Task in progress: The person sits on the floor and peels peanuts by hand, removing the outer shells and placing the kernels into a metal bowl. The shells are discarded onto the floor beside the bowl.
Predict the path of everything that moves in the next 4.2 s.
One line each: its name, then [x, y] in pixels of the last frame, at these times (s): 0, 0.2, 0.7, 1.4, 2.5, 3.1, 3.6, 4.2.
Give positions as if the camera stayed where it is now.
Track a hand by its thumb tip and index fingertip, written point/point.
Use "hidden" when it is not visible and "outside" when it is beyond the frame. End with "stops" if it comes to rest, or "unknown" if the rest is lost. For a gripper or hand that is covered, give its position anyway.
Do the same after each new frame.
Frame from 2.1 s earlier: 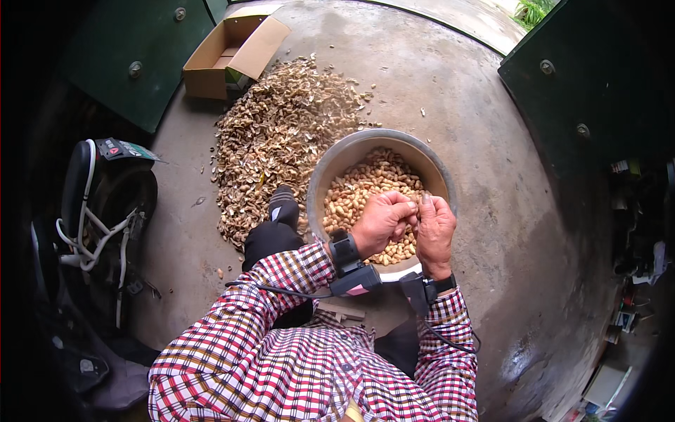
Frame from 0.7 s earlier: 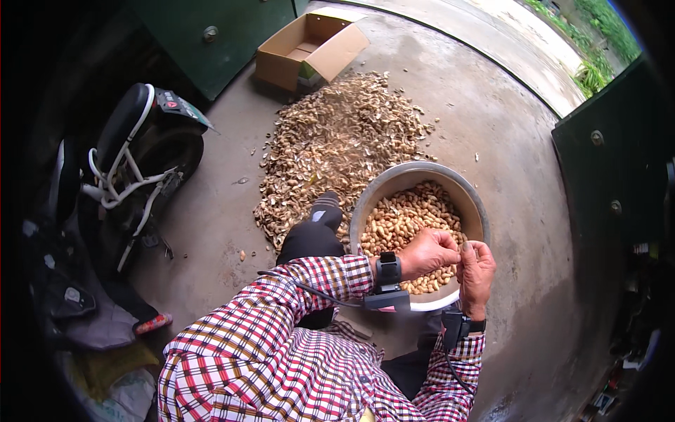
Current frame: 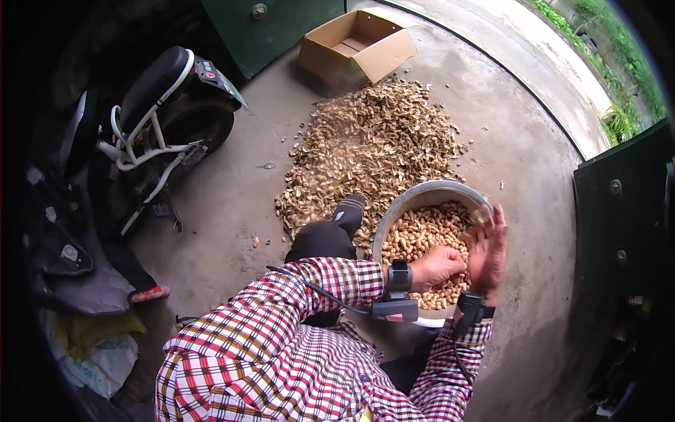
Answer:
peanut pod: hidden hidden [453, 256] [490, 276] hidden [500, 270] [507, 275] [504, 274]
left hand: [468, 266]/[463, 271] [466, 260]/[461, 267] [463, 222]/[469, 236] [489, 267]/[484, 277] [495, 283]/[494, 287] [503, 274]/[499, 271] stops
right hand: [508, 227]/[500, 212] [497, 225]/[485, 213] [457, 268]/[469, 250] [496, 277]/[492, 269] [487, 286]/[487, 243] [531, 274]/[506, 256] [520, 274]/[504, 277] [515, 271]/[499, 278]

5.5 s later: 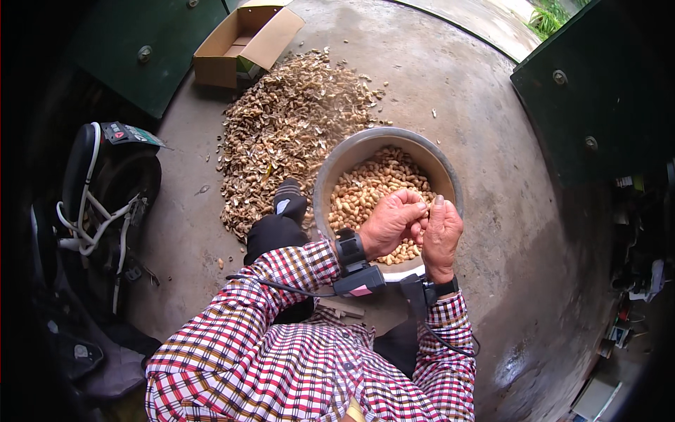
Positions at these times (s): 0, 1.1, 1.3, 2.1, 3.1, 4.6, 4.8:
peanut pod: hidden hidden hidden [416, 205] [418, 202] [424, 217] [425, 223]
left hand: [425, 207]/[425, 210] [417, 196]/[414, 195] [416, 200]/[415, 200] [412, 208]/[412, 207] [412, 200]/[413, 203] [421, 221]/[423, 222] [424, 225]/[429, 222]
right hand: [440, 199]/[430, 216] [452, 197]/[441, 200] [450, 197]/[440, 198] [423, 202]/[419, 204] [426, 201]/[421, 205] [439, 209]/[422, 224] [443, 208]/[424, 222]

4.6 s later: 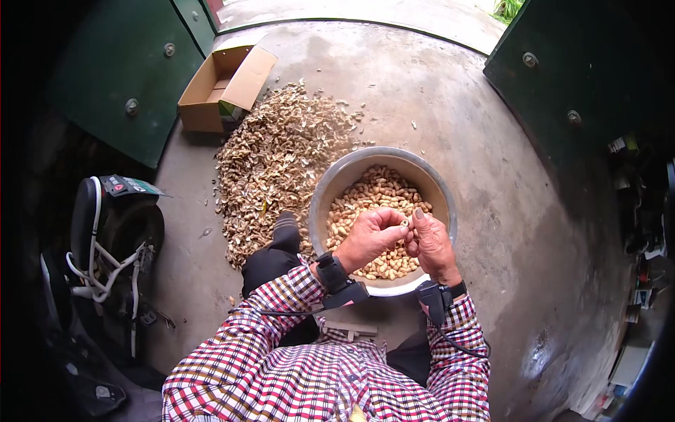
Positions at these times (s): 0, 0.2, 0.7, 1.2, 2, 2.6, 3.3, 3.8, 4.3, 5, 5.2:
peanut pod: [408, 223] [411, 228] [400, 211] hidden hidden hidden hidden hidden hidden hidden hidden
handful of peanuts: hidden hidden hidden hidden hidden hidden hidden [441, 197] [432, 190] [393, 210] [398, 214]
peanut pod: hidden hidden hidden hidden hidden hidden hidden hidden [462, 199] [473, 210] [477, 210]
left hand: [405, 227]/[408, 228] [408, 231]/[414, 227] [392, 211]/[395, 206] [357, 192]/[364, 188] [304, 172]/[313, 170] [283, 154]/[292, 154] [433, 180]/[453, 188] [432, 179]/[444, 182] [423, 174]/[428, 177] [399, 185]/[407, 189] [405, 191]/[410, 197]
right hand: [422, 212]/[409, 230] [426, 210]/[410, 228] [408, 209]/[402, 217] [375, 215]/[385, 205] [368, 270]/[381, 251] [389, 245]/[394, 245] [445, 200]/[445, 196] [443, 193]/[441, 187] [460, 195]/[454, 203] [467, 208]/[465, 215] [469, 211]/[469, 218]

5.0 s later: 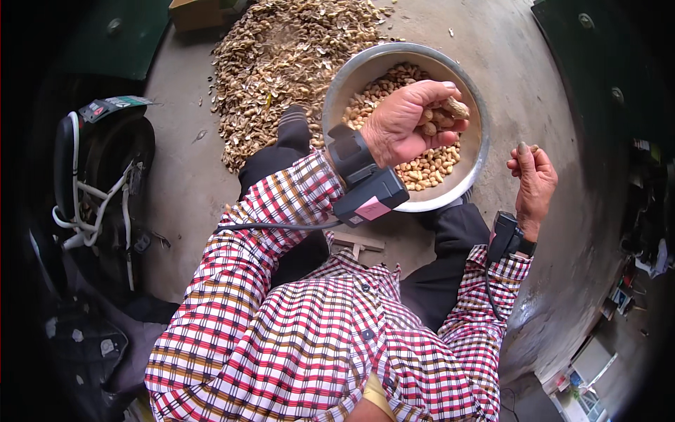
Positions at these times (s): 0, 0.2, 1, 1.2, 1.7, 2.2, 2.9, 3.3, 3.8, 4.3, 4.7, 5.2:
handful of peanuts: [438, 118] [443, 126] [442, 160] [442, 159] [437, 158] [440, 158] [432, 163] [441, 160] hidden hidden hidden [447, 161]
peanut pod: [530, 148] [535, 150] [474, 144] [472, 142] [465, 147] [461, 145] [457, 142] [461, 139] hidden hidden hidden [472, 131]
left hand: [453, 87]/[461, 94] [459, 97]/[464, 107] [472, 133]/[469, 133] [470, 134]/[468, 135] [466, 138]/[462, 142] [460, 139]/[454, 144] [457, 151]/[451, 153] [463, 142]/[458, 147] [463, 142]/[461, 140] [462, 141]/[460, 141] [460, 134]/[459, 138] [472, 142]/[457, 149]
right hand: [525, 142]/[519, 149] [526, 146]/[522, 155] [477, 147]/[492, 158] [469, 148]/[481, 158] [458, 153]/[469, 165] [466, 147]/[460, 156] [466, 141]/[458, 142] [473, 135]/[455, 127] [471, 149]/[442, 110] [456, 135]/[438, 114] [459, 128]/[440, 111] [485, 130]/[464, 133]

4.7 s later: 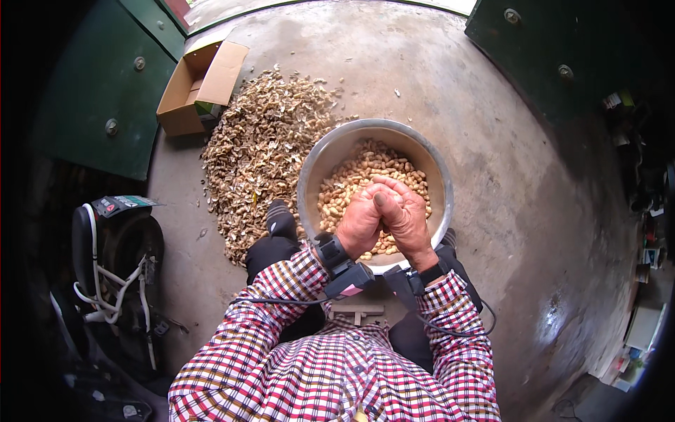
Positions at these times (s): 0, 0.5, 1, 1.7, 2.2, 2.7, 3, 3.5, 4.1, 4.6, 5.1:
handful of peanuts: hidden [385, 221] [385, 220] [383, 219] [383, 220] [384, 219] [383, 216] [381, 218] [377, 209] [380, 212] [382, 214]
left hand: [391, 197]/[393, 199] [402, 200]/[392, 208] [401, 200]/[396, 205] [397, 201]/[395, 201] [395, 204]/[393, 204] [392, 205]/[393, 206] [392, 204]/[393, 203] [393, 202]/[391, 204] [386, 190]/[387, 188] [385, 192]/[381, 185] [395, 194]/[393, 199]
right hand: [382, 195]/[375, 181] [413, 185]/[400, 192] [406, 191]/[404, 203] [403, 193]/[399, 206] [400, 193]/[398, 206] [402, 191]/[402, 206] [405, 188]/[403, 205] [402, 186]/[406, 202] [406, 182]/[399, 192] [424, 178]/[420, 176] [411, 187]/[408, 196]

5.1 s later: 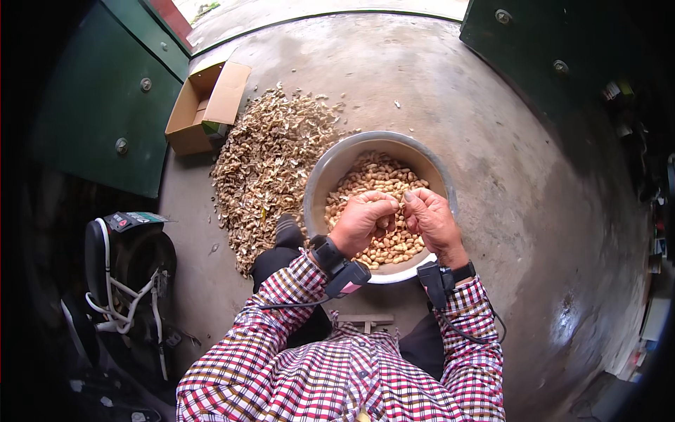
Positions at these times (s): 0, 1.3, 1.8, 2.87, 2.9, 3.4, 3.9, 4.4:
peanut pod: [402, 203] [397, 210] [416, 191] [394, 196] [391, 195] stops
left hand: [394, 202]/[393, 206] [394, 210]/[389, 217] [386, 203]/[380, 198] [379, 195]/[377, 193] [380, 195]/[378, 194] [385, 202]/[384, 205] stops
right hand: [410, 193]/[407, 203] [405, 198]/[400, 212] [425, 184]/[417, 192] [401, 187]/[398, 201] [399, 189]/[396, 202] [394, 195]/[388, 214] [410, 187]/[398, 199] [394, 197]/[390, 205]

